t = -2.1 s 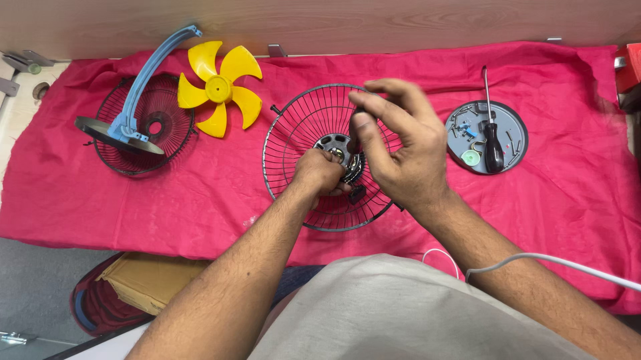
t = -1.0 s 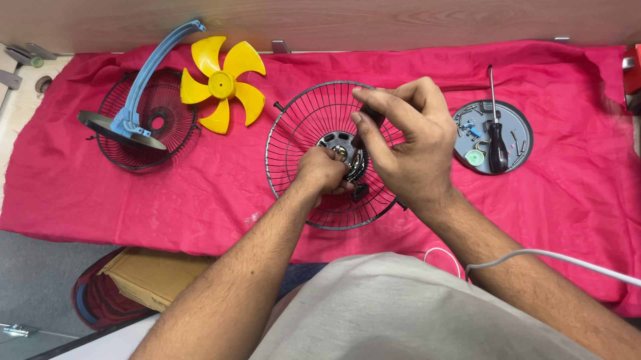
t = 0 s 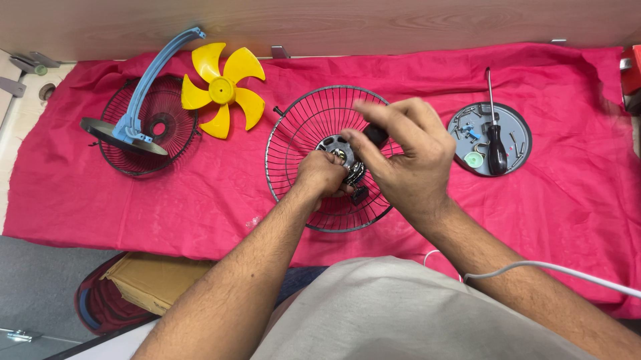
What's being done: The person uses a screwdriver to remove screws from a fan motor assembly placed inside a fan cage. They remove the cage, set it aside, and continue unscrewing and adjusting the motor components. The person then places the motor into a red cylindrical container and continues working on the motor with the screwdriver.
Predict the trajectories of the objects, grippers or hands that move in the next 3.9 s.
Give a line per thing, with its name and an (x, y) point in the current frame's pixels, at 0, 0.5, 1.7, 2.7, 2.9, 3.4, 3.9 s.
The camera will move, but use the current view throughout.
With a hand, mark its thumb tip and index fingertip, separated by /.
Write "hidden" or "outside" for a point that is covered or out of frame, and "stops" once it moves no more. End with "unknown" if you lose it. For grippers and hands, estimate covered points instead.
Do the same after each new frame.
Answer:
large black-handled screwdriver: (374, 136) (366, 126) (360, 131) (364, 137) (359, 129) (364, 131) (368, 128)
right hand: (346, 134)/(361, 107) (352, 125)/(366, 115) (347, 130)/(358, 124) (347, 140)/(354, 113) (350, 134)/(349, 100) (352, 130)/(352, 108) (356, 123)/(355, 103)

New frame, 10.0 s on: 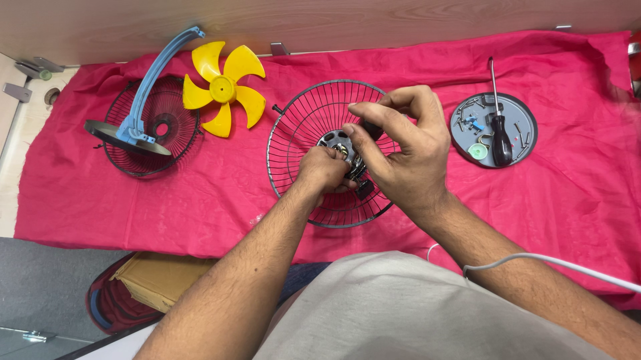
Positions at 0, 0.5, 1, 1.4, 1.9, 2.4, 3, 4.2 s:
right hand: (348, 127)/(354, 103) (345, 128)/(349, 105) (345, 131)/(348, 106) (349, 131)/(355, 104) (356, 118)/(363, 93) (353, 127)/(351, 101) (364, 129)/(359, 97) (347, 135)/(347, 112)

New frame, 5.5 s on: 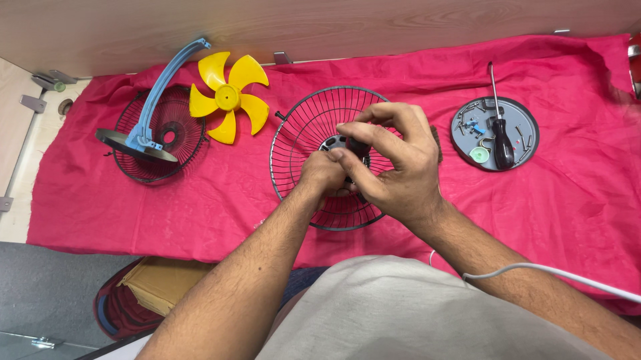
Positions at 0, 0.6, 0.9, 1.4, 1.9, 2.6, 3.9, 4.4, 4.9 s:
large black-handled screwdriver: (358, 145) (359, 142) (364, 135) (374, 126) (415, 98) (487, 75) (408, 141) (482, 179) (486, 177)
small metal screw: hidden hidden hidden hidden (350, 148) (382, 121) (366, 135) (449, 117) hidden
left hand: (351, 161)/(354, 169) (350, 166)/(350, 172) (347, 170)/(352, 173) (341, 165)/(349, 169) (335, 161)/(343, 171) (382, 137)/(368, 106) (355, 134)/(363, 131) (331, 145)/(332, 139) (292, 143)/(280, 132)
right hand: (338, 153)/(343, 127) (341, 146)/(346, 123) (350, 140)/(351, 110) (372, 123)/(376, 88) (439, 76)/(461, 37) (541, 45)/(575, 16) (372, 143)/(374, 137) (457, 118)/(459, 123) (453, 116)/(456, 127)

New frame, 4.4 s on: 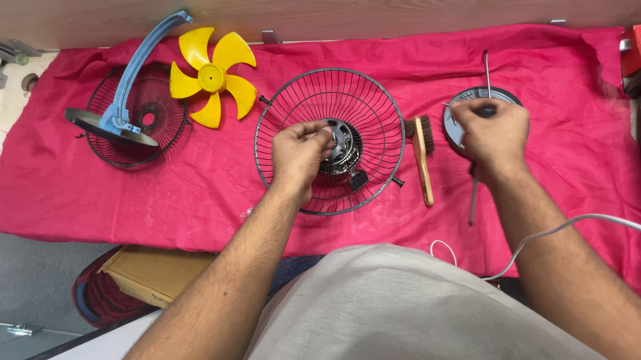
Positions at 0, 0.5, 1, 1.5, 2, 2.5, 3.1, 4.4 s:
large black-handled screwdriver: (476, 168) (480, 166) (439, 183) (435, 170) (433, 181) (435, 180) (425, 170) (418, 193)
black wire fan cage with clips: (330, 141) (330, 141) (327, 144) (300, 94) (192, 93) (168, 101) (162, 104) (162, 104)
metal fan motor: (338, 150) (338, 150) (338, 150) (338, 150) (338, 150) (338, 150) (338, 150) (312, 152)
left hand: (327, 129)/(327, 124) (286, 126)/(273, 115) (266, 153)/(269, 148) (231, 126)/(238, 124) (182, 139)/(196, 132) (167, 126)/(174, 112) (262, 136)/(260, 126) (321, 144)/(315, 143)
right hand: (455, 107)/(456, 111) (451, 104)/(452, 116) (395, 138)/(397, 147) (410, 102)/(403, 120) (403, 124)/(398, 138) (401, 124)/(397, 133) (399, 117)/(399, 114) (373, 141)/(378, 136)

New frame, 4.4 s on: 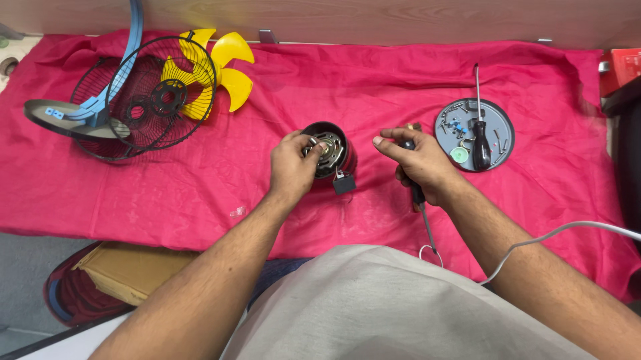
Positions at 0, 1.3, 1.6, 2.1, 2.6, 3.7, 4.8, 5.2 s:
large black-handled screwdriver: (418, 196) (406, 201) (414, 199) (429, 193) (427, 198) (402, 199) (421, 94) (429, 168)
metal fan motor: (324, 151) (281, 142) (285, 154) (289, 167) (280, 169) (262, 172) stops
red and black cylindrical motor housing: (333, 153) (367, 141) (381, 136) (402, 124) (411, 114) (337, 143) (333, 146) (322, 129)
left hand: (324, 142)/(317, 141) (253, 138)/(260, 137) (258, 151)/(265, 150) (261, 165)/(269, 165) (254, 163)/(263, 167) (332, 147)/(305, 130) (343, 161)/(311, 127) (304, 122)/(303, 119)
right hand: (378, 142)/(381, 138) (399, 128)/(382, 155) (414, 123)/(393, 152) (438, 108)/(409, 140) (466, 108)/(401, 129) (374, 145)/(365, 138) (452, 70)/(474, 47) (408, 105)/(412, 100)

